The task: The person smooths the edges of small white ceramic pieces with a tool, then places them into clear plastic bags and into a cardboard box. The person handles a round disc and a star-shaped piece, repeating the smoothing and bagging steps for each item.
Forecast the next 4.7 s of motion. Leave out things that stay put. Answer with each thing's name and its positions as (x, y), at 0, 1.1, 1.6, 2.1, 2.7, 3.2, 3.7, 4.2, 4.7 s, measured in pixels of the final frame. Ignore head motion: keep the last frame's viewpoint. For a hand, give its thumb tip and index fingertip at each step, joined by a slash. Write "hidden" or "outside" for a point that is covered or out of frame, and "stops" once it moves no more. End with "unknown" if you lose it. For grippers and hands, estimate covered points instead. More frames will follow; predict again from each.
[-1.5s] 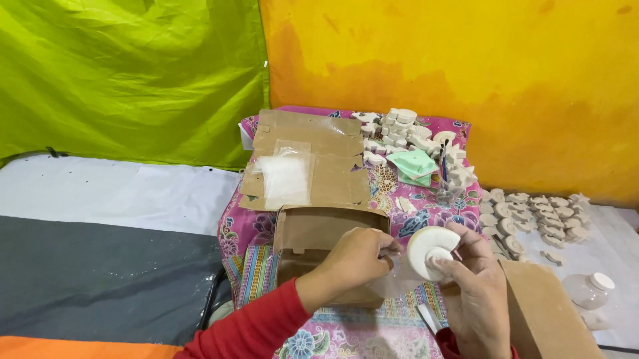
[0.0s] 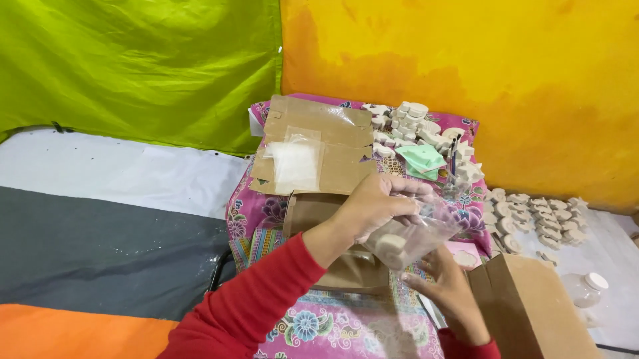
round white spiral ceramic disc: (390, 249) (382, 279) (374, 285) (367, 267) (338, 159) (328, 134) (324, 146) stops
clear plastic bag: (411, 234) (389, 248) (406, 267) (384, 239) (355, 124) (329, 130) (327, 164) stops
left hand: (418, 215)/(432, 194) (378, 283)/(378, 265) (379, 290)/(380, 270) (369, 271)/(367, 252) (344, 154)/(341, 141) (319, 130)/(325, 121) (315, 173)/(323, 168) (313, 180)/(322, 175) (313, 184)/(321, 184)
right hand: (400, 276)/(415, 234) (427, 266)/(422, 271) (441, 238)/(437, 243) (443, 245)/(450, 189) (361, 128)/(356, 130) (343, 140)/(336, 134) (353, 180)/(339, 167) (346, 188)/(334, 176) (343, 194)/(327, 189)

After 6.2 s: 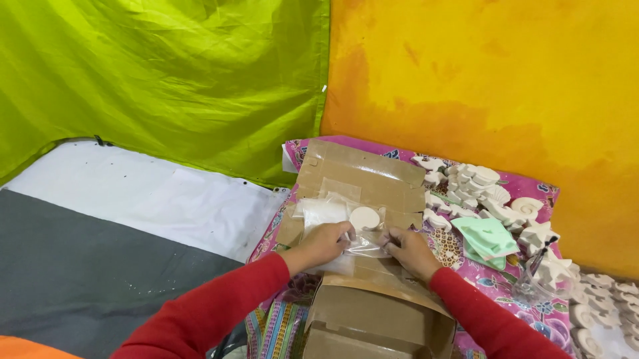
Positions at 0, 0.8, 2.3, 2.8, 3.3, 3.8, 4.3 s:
round white spiral ceramic disc: (364, 219) (365, 224) (382, 250) (367, 357) outside outside outside
clear plastic bag: (366, 231) (367, 228) (382, 250) (366, 358) outside outside outside
left hand: (348, 245)/(351, 241) (354, 227)/(352, 226) (368, 236)/(379, 228) (311, 332)/(319, 329) (305, 356)/(304, 337) stops
right hand: (385, 248)/(384, 246) (386, 232)/(384, 235) (412, 222)/(403, 220) (371, 357)/(369, 332) outside/(342, 343) outside/(329, 346) outside/(329, 347)

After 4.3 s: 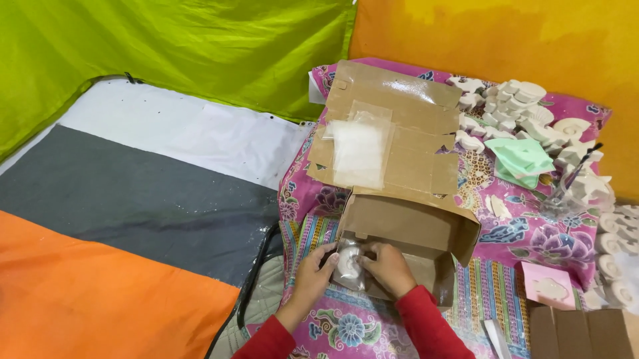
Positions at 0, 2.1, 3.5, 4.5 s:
white ceramic star: hidden outside (465, 328) (458, 309)
metal smoothing tool: (495, 340) (495, 340) (484, 333) (469, 318)
left hand: (338, 256)/(337, 243) (431, 296)/(436, 294) (462, 320)/(466, 319) (455, 303)/(454, 304)
right hand: (359, 258)/(359, 250) outside (496, 346)/(502, 330) (488, 335)/(479, 318)

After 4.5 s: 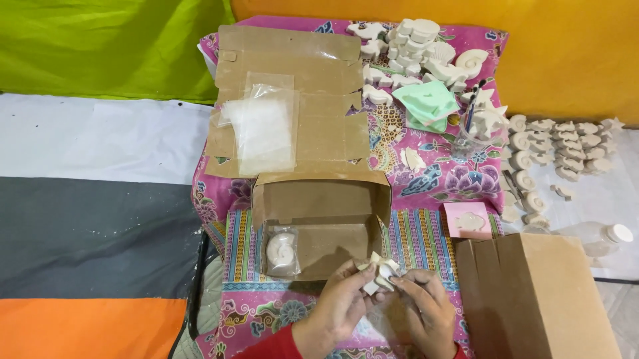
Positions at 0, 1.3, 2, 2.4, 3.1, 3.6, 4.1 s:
white ceramic star: (378, 274) (386, 264) (387, 273) (375, 264) (381, 264) (380, 266) (385, 263)
metal smoothing tool: (394, 275) (417, 281) (408, 282) (418, 284) (418, 274) (399, 286) (403, 264)
left hand: (375, 269)/(375, 269) (385, 277)/(392, 251) (380, 286)/(385, 265) (370, 271)/(376, 253) (370, 268)/(383, 251) (372, 267)/(382, 252) (379, 265)/(388, 254)
right hand: (408, 290)/(397, 278) (421, 295)/(418, 284) (413, 292)/(406, 278) (419, 298)/(417, 283) (416, 286)/(415, 271) (396, 299)/(392, 283) (402, 276)/(399, 260)

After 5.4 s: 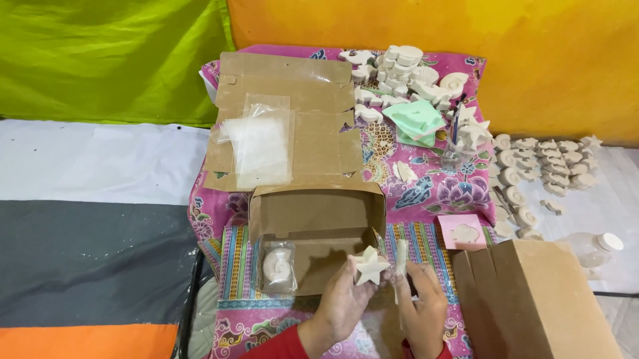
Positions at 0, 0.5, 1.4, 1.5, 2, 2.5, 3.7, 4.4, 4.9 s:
white ceramic star: (369, 266) (368, 267) (371, 268) (370, 269) (365, 267) (357, 255) (371, 263) (370, 265) (369, 269)
metal smoothing tool: (400, 263) (401, 264) (376, 276) (373, 276) (382, 268) (373, 266) (381, 273) (377, 273) (405, 258)
left hand: (352, 259)/(377, 255) (354, 255)/(371, 254) (361, 257)/(367, 263) (363, 256)/(368, 261) (360, 257)/(365, 259) (354, 258)/(358, 246) (364, 251)/(368, 256) (364, 257)/(362, 257) (365, 261)/(364, 258)
right hand: (400, 276)/(403, 264) (411, 285)/(404, 270) (389, 285)/(386, 277) (385, 286)/(383, 278) (391, 287)/(395, 278) (380, 287)/(378, 273) (400, 285)/(386, 272) (394, 289)/(383, 272) (409, 275)/(408, 263)

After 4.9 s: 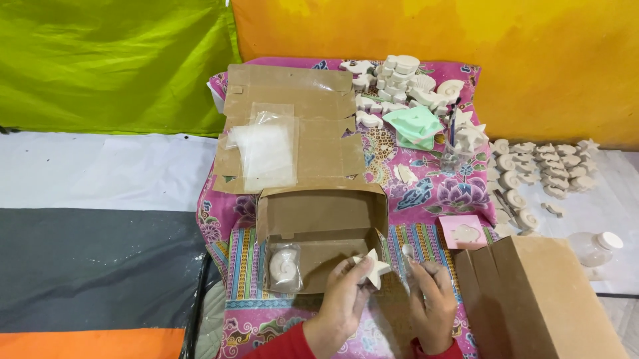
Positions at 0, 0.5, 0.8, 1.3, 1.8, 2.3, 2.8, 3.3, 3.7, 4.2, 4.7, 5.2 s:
metal smoothing tool: (408, 258) (390, 269) (401, 259) (386, 267) (389, 276) (388, 269) (395, 272) (393, 263) (396, 263) (430, 264) (403, 275) (398, 275)
left hand: (370, 260)/(369, 258) (371, 258)/(371, 259) (372, 258)/(374, 261) (374, 258)/(373, 261) (371, 255)/(374, 260) (380, 264)/(376, 262) (379, 262)/(382, 264) (376, 260)/(376, 260) (378, 261)/(378, 260) (381, 259)/(376, 263) (387, 267)/(387, 261) (385, 267)/(384, 265)
right hand: (413, 275)/(412, 263) (407, 286)/(397, 268) (411, 276)/(405, 263) (403, 287)/(391, 268) (402, 294)/(399, 278) (400, 285)/(392, 270) (407, 283)/(401, 272) (405, 277)/(400, 263) (408, 275)/(400, 263) (428, 280)/(432, 269) (407, 284)/(408, 281) (401, 287)/(401, 276)

